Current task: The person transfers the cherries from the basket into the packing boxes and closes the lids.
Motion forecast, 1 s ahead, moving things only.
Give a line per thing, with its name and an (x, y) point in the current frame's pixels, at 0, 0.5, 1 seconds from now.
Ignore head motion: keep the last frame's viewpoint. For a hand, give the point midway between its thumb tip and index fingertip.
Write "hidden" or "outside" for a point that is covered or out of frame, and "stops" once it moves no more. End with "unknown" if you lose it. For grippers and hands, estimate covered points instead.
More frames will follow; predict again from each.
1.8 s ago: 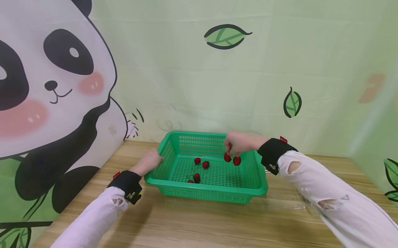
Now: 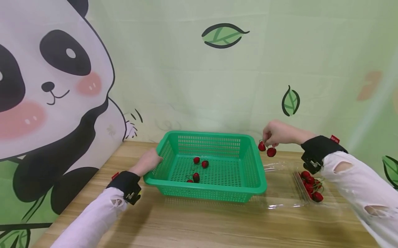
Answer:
pair of red cherries: (267, 149) (276, 153) (284, 158)
right hand: (258, 143) (267, 147) (274, 151)

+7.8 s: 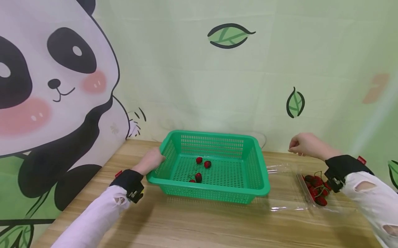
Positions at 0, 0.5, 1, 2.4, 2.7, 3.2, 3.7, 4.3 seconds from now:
right hand: (280, 149) (261, 144) (245, 142) (204, 154) (202, 157) (202, 159) (201, 163) (199, 166)

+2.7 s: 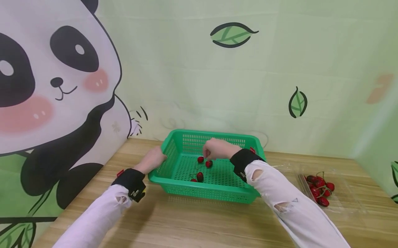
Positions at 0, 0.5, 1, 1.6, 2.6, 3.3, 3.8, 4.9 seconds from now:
pair of dark red cherries: (205, 162) (205, 162) (204, 163) hidden (218, 173) (221, 175) (225, 174) (230, 166)
right hand: (203, 156) (204, 158) (202, 162) (200, 165) (207, 165) (209, 165) (212, 163) (219, 157)

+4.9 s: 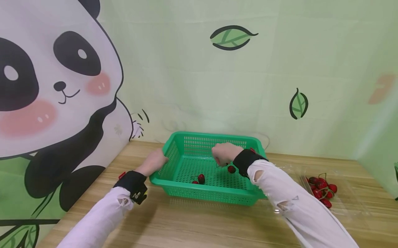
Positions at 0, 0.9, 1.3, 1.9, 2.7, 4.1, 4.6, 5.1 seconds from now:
pair of dark red cherries: (231, 167) (241, 159) (247, 157) (260, 151) (277, 149) (319, 171) (328, 177) (337, 187)
right hand: (220, 159) (228, 148) (234, 145) (248, 142) (262, 143) (298, 162) (307, 170) (314, 177)

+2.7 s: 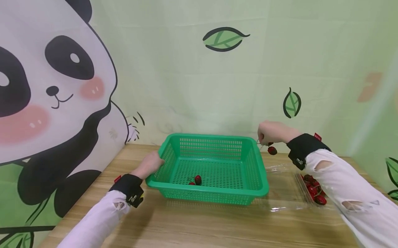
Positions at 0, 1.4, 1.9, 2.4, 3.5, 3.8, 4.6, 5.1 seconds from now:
pair of dark red cherries: (271, 148) (313, 168) (321, 174) (330, 183) (333, 193) stops
right hand: (257, 142) (292, 161) (301, 168) (309, 174) (313, 182) (313, 183) (312, 181) (308, 176)

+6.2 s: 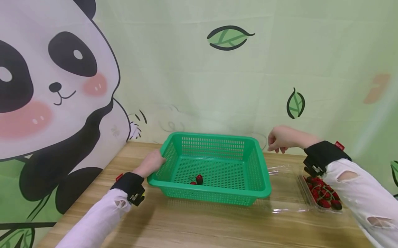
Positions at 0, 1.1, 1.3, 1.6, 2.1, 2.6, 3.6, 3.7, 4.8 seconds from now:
right hand: (262, 149) (219, 166) (216, 168) (213, 171) (210, 175) (206, 177) (203, 180) stops

